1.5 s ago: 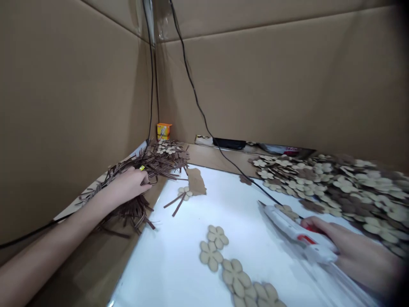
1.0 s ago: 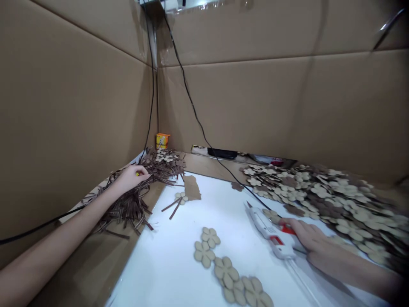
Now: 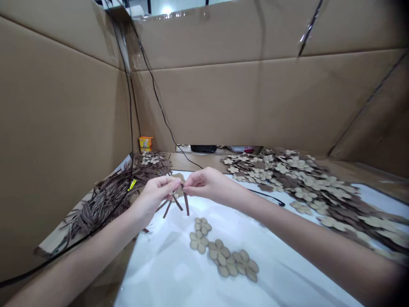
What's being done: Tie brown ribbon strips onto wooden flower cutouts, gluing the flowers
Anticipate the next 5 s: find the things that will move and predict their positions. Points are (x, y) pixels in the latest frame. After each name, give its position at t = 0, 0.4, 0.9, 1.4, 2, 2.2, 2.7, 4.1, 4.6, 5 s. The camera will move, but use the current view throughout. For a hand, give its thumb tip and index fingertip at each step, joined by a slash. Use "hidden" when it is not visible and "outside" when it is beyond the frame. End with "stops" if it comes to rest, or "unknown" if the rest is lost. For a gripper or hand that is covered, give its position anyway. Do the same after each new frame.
brown ribbon strip: (182, 193) (180, 193) (183, 197) (187, 197) (186, 204) (186, 205) (185, 201) (180, 195) (181, 196) (180, 200)
left hand: (182, 182)/(182, 187) (181, 185)/(176, 190) (182, 190)/(179, 194) (185, 188)/(189, 198) (189, 199)/(189, 207) (190, 200)/(186, 212) (187, 194)/(185, 200) (179, 192)/(179, 197) stops
right hand: (184, 192)/(186, 196) (183, 194)/(184, 195) (172, 195)/(182, 197) (186, 188)/(185, 193) (184, 192)/(184, 198) (184, 193)/(187, 198) (185, 191)/(186, 198) (184, 197)/(185, 197) (185, 195)/(185, 197) (186, 202)/(184, 205)

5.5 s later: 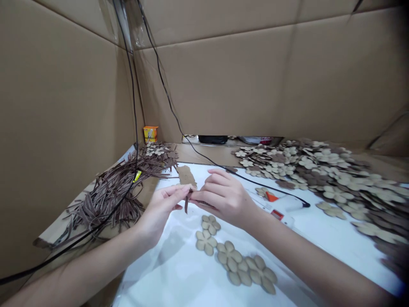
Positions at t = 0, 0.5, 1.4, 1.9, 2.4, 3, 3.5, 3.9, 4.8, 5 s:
brown ribbon strip: (188, 197) (190, 202) (195, 207) stops
left hand: (190, 188)/(196, 194) (192, 189)/(193, 201) (202, 204)/(202, 208) (201, 204)/(198, 202) (200, 201)/(198, 202) (202, 202)/(200, 204) (202, 202)/(201, 203) (203, 204)/(201, 205) (201, 203)/(199, 207) (200, 204)/(198, 208)
right hand: (193, 200)/(193, 198) (195, 184)/(192, 190) (193, 194)/(196, 198) (196, 194)/(196, 198) (194, 192)/(196, 199) (195, 191)/(197, 196) (195, 191)/(196, 196) (195, 190)/(195, 196) (194, 193)/(196, 201) (195, 191)/(196, 200)

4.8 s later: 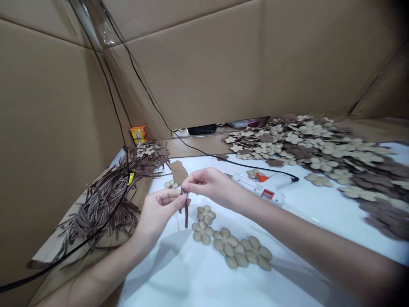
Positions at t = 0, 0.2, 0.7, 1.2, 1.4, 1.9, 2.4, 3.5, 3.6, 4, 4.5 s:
brown ribbon strip: (186, 203) (187, 202) (205, 216) (204, 226) (202, 221) (193, 218) (182, 216) (187, 214) (187, 214) (191, 213) (193, 217)
left hand: (190, 197)/(189, 200) (189, 197)/(189, 202) (183, 188)/(183, 187) (208, 212)/(207, 221) (208, 209)/(206, 221) (203, 205)/(201, 211) (193, 205)/(188, 211) (204, 205)/(196, 214) (204, 205)/(196, 213) (206, 204)/(199, 213) (205, 204)/(200, 214)
right hand: (181, 188)/(185, 195) (182, 186)/(186, 194) (202, 199)/(205, 207) (204, 203)/(205, 211) (204, 201)/(205, 211) (211, 195)/(202, 200) (208, 222)/(196, 197) (210, 213)/(206, 205) (209, 209)/(206, 200) (204, 202)/(205, 208) (206, 204)/(207, 206)

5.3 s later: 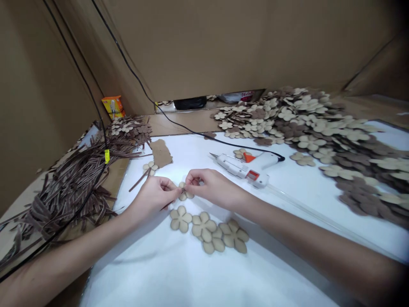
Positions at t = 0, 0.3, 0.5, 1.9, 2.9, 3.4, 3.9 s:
beige wooden flower cutout: (185, 191) (186, 191) (187, 191) (183, 191) (185, 198) stops
left hand: (182, 191)/(177, 198) (182, 192)/(177, 198) (182, 192)/(178, 197) (182, 192)/(180, 198) (187, 193)/(179, 197) (183, 184)/(180, 190) (183, 193)/(177, 197)
right hand: (188, 188)/(188, 190) (189, 188)/(188, 191) (189, 187)/(188, 191) (187, 186)/(191, 184) (181, 181)/(183, 178) (182, 182)/(185, 178) (185, 180)/(187, 178)

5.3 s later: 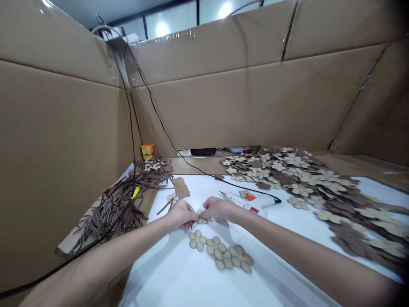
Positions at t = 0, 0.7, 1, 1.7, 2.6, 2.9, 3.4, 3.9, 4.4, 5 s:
brown ribbon strip: (190, 223) (191, 222) (194, 220) (193, 215) (197, 221) (197, 217) (196, 215) (197, 211) stops
beige wooden flower cutout: (201, 217) (201, 216) (203, 216) (199, 207) (198, 208) (196, 204) (194, 202) (190, 197) stops
left hand: (199, 219)/(195, 219) (202, 218)/(194, 219) (204, 213)/(192, 221) (194, 202)/(193, 203) (201, 205)/(195, 211) (199, 204)/(193, 210) (198, 199)/(192, 205) (194, 193)/(192, 200) stops
right hand: (201, 210)/(203, 209) (199, 210)/(201, 209) (204, 209)/(202, 206) (200, 203)/(200, 204) (198, 207)/(198, 213) (199, 203)/(195, 208) (191, 216)/(193, 230) (194, 209)/(198, 225) (195, 209)/(200, 224) (198, 201)/(200, 223)

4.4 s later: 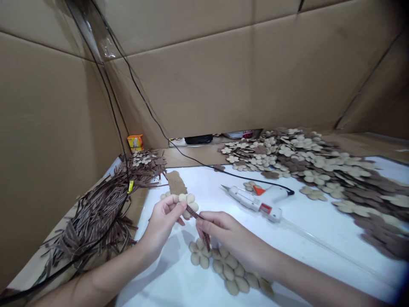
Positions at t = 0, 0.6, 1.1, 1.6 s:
left hand: (190, 200)/(189, 210) (190, 202)/(189, 210) (188, 198)/(191, 207) (153, 154)/(157, 160)
right hand: (195, 219)/(203, 240) (198, 210)/(203, 241) (202, 201)/(204, 232) (252, 181)/(243, 190)

